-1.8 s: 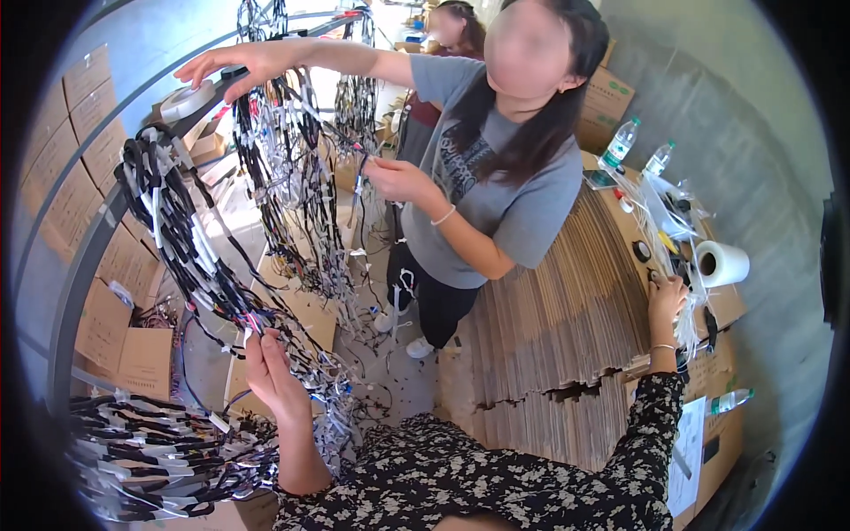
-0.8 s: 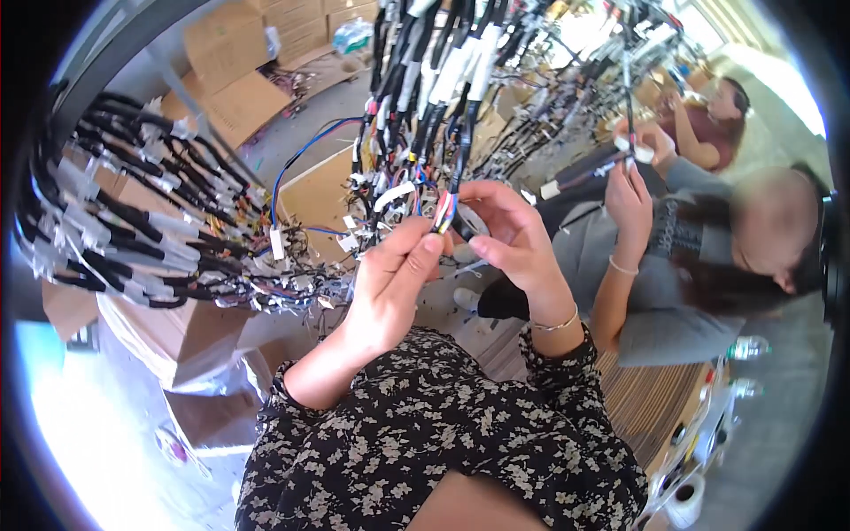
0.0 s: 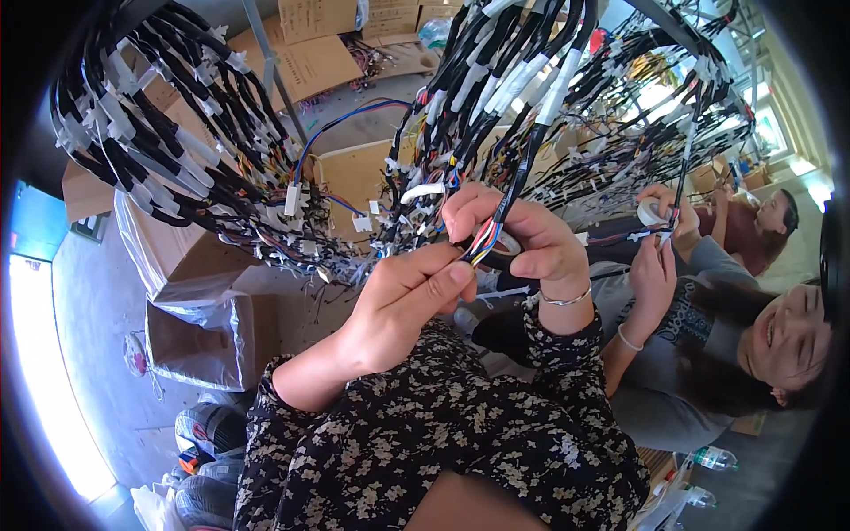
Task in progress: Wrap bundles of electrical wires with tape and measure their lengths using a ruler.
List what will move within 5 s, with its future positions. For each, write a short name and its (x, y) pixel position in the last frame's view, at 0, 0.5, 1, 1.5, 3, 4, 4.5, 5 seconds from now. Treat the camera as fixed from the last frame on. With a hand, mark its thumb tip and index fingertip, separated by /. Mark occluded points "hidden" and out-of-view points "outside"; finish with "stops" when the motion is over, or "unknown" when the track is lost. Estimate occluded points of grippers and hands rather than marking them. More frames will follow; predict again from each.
black tape roll: (497, 252) (498, 254) (502, 263) (498, 286) (478, 244) (530, 291) (510, 269) (522, 272)
black wire harness with colored wires: (489, 234) (490, 236) (490, 238) (491, 241) (525, 248) (494, 241) (510, 234) (505, 246)
left hand: (462, 265)/(467, 290) (461, 260)/(470, 299) (454, 255)/(467, 295) (448, 255)/(457, 295) (496, 285)/(485, 290) (476, 269)/(476, 267) (492, 266)/(485, 272) (474, 269)/(484, 303)
right hand: (527, 276)/(457, 229) (535, 276)/(456, 244) (526, 293)/(464, 250) (522, 310)/(466, 241) (544, 268)/(525, 216) (499, 280)/(509, 267) (528, 283)/(519, 255) (498, 286)/(477, 249)

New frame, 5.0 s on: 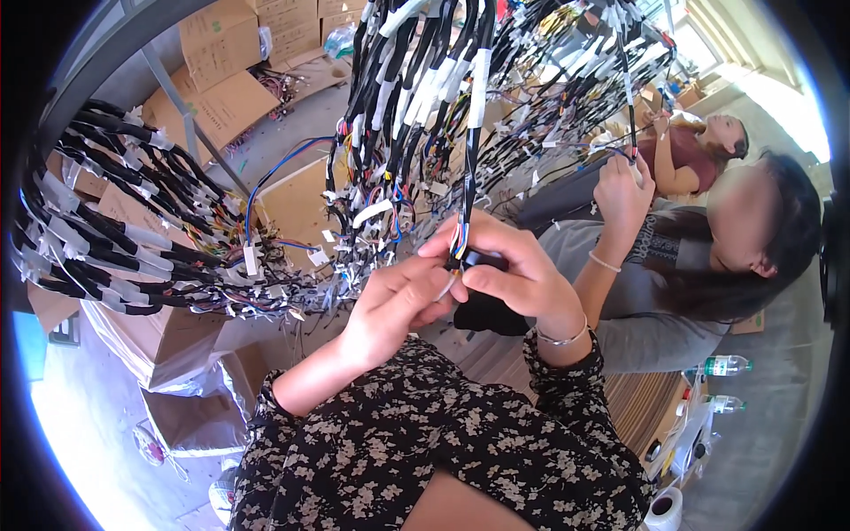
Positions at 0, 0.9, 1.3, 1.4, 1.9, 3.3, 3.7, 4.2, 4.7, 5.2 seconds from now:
black tape roll: (483, 260) hidden hidden hidden hidden hidden (629, 460) stops
black wire harness with colored wires: (460, 239) (437, 236) (423, 172) (423, 168) (425, 187) (404, 168) (424, 106) (430, 104) (435, 131) (437, 133)
left hand: (437, 269)/(456, 296) (426, 260)/(422, 258) (421, 198)/(433, 200) (414, 206)/(429, 193) (399, 241)/(443, 207) (405, 203)/(421, 187) (414, 137)/(429, 133) (440, 134)/(443, 133) (443, 159)/(446, 156) (440, 158)/(443, 152)
right hand: (465, 279)/(435, 250) (448, 267)/(450, 259) (456, 334)/(493, 311) (536, 350)/(557, 339) (637, 455)/(650, 457) (469, 286)/(472, 279) (436, 342)/(447, 352) (504, 526)/(520, 527) outside/(514, 530) outside

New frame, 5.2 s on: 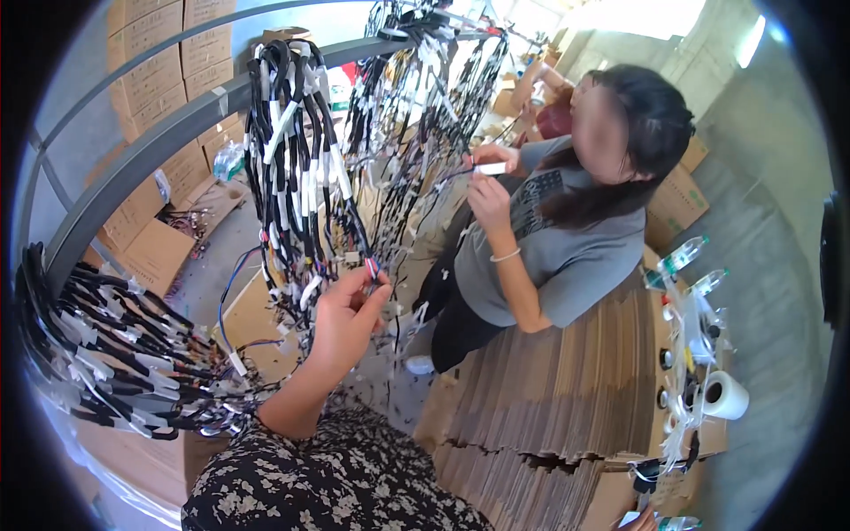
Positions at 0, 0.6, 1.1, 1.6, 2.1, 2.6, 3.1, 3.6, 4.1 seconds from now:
black wire harness with colored wires: (372, 268) (387, 275) (370, 293) (365, 295) (356, 303) (364, 281) (360, 281) (368, 288) (373, 289)
steel ruler: (630, 519) (573, 431) (442, 366) (429, 365) (417, 360) (433, 363) stops
left hand: (386, 290)/(385, 282) (397, 307)/(393, 301) (392, 317)/(390, 308) (385, 307)/(382, 297) (383, 308)/(380, 301) (382, 320)/(374, 280) (381, 323)/(378, 287) (387, 328)/(388, 289) (376, 314)/(390, 286)
right hand: (631, 509)/(651, 502) (569, 439)/(563, 425) (415, 363)/(435, 332) (405, 362)/(407, 349) (393, 354)/(409, 340) (408, 371)/(409, 351) (415, 380)/(412, 368) (420, 390)/(435, 374) (429, 386)/(438, 372)

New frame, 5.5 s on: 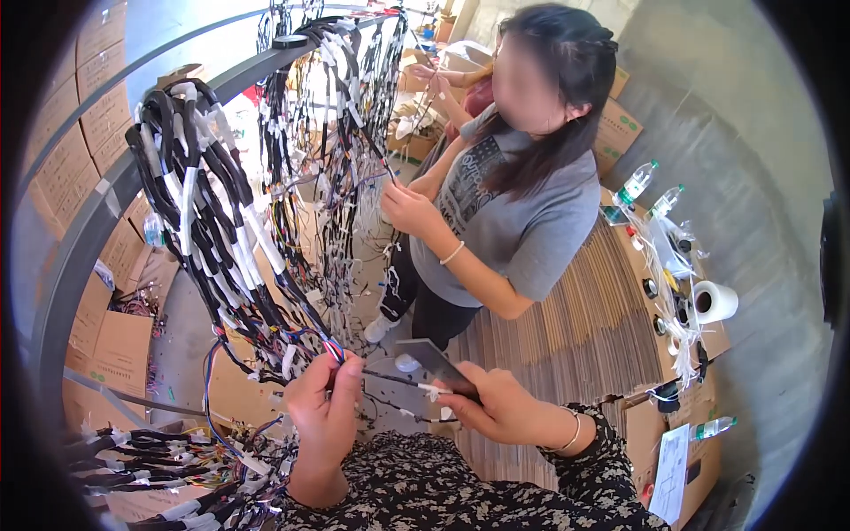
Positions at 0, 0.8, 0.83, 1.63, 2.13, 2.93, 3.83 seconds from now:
black wire harness with colored wires: (333, 349) (330, 339) (331, 339) (329, 334) (344, 333) (352, 323) (337, 317)
steel ruler: (462, 384) (461, 367) (460, 370) (444, 373) (441, 383) (460, 362) (464, 384)
left hand: (352, 360)/(355, 366) (359, 369)/(354, 339) (360, 369)/(355, 339) (365, 363)/(353, 326) (372, 370)/(369, 340) (355, 383)/(355, 336) (348, 362)/(349, 352)
right hand: (442, 399)/(443, 380) (448, 389)/(438, 372) (447, 390)/(435, 374) (436, 396)/(430, 384) (443, 408)/(445, 389) (446, 380)/(440, 372) (434, 407)/(430, 393)

